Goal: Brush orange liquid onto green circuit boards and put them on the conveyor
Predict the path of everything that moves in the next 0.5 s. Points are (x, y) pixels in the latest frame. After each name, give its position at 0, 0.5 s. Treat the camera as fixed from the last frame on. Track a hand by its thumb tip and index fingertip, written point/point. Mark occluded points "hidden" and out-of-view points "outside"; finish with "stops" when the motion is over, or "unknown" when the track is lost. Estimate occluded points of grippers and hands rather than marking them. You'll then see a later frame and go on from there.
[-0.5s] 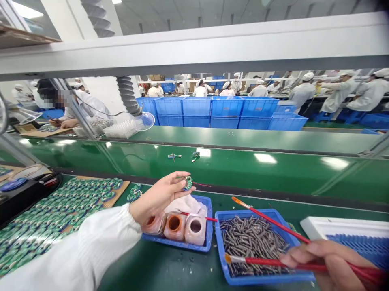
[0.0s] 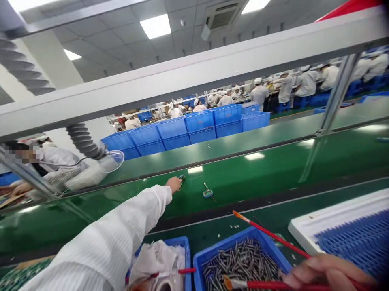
green circuit board with wires: (181, 178) (189, 169)
left hand: (191, 179)/(190, 178) (196, 168)/(195, 167)

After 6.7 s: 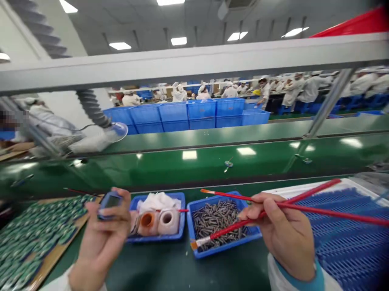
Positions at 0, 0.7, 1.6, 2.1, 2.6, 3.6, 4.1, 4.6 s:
pair of red paintbrushes: (277, 205) (183, 197) (147, 210) (151, 219) (154, 221) hidden hidden (181, 198)
green circuit board with wires: (110, 205) (54, 290) (71, 276) (57, 282) (74, 266) (97, 254) (104, 254) (73, 254)
left hand: (90, 200)/(110, 192) outside/(58, 272) (76, 287)/(82, 256) outside/(72, 258) (70, 273)/(85, 240) (99, 276)/(99, 239) (108, 268)/(106, 238) (56, 268)/(89, 233)
right hand: (267, 198)/(255, 201) (163, 200)/(166, 209) (131, 215)/(134, 234) (136, 223)/(132, 242) (141, 226)/(136, 251) unknown

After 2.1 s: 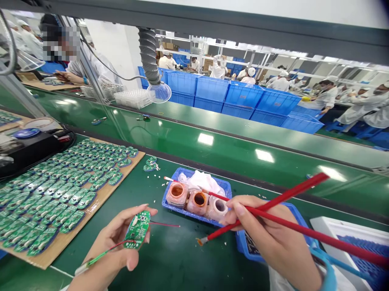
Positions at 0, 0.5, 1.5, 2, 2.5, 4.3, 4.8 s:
pair of red paintbrushes: (258, 212) (268, 217) hidden hidden (299, 200) hidden hidden
green circuit board with wires: (138, 230) (149, 218) (173, 216) (175, 217) (155, 209) (157, 210) (165, 211)
left hand: (150, 249)/(145, 208) (151, 226)/(151, 193) (179, 242)/(171, 201) (182, 234)/(174, 201) (149, 222)/(161, 189) (150, 222)/(162, 193) (167, 223)/(169, 192)
right hand: (232, 206)/(224, 225) (241, 213)/(234, 239) unknown

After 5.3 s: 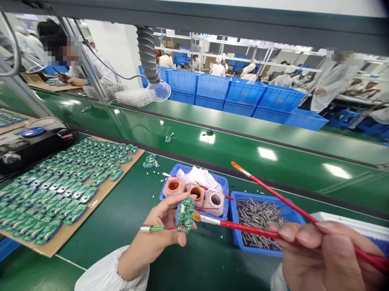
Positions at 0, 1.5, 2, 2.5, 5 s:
pair of red paintbrushes: (307, 230) hidden hidden outside outside
green circuit board with wires: (185, 214) (300, 172) stops
green circuit board with wires: (209, 132) (209, 132) (221, 122) (209, 171) (211, 183)
left hand: (189, 240)/(186, 196) (260, 126)/(257, 126) (266, 120)/(263, 119) (323, 170)/(311, 167) (311, 198)/(307, 181)

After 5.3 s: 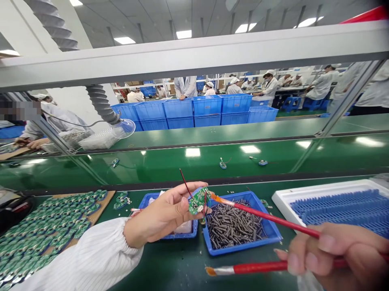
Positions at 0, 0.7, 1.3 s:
pair of red paintbrushes: (301, 247) (351, 210) (377, 208)
green circuit board with wires: (199, 200) (215, 157) hidden
left hand: (191, 200)/(206, 187) (221, 155)/(220, 155) (257, 154)/(256, 151)
right hand: (336, 247)/(325, 249) (342, 203)/(328, 204) (369, 202)/(355, 199)

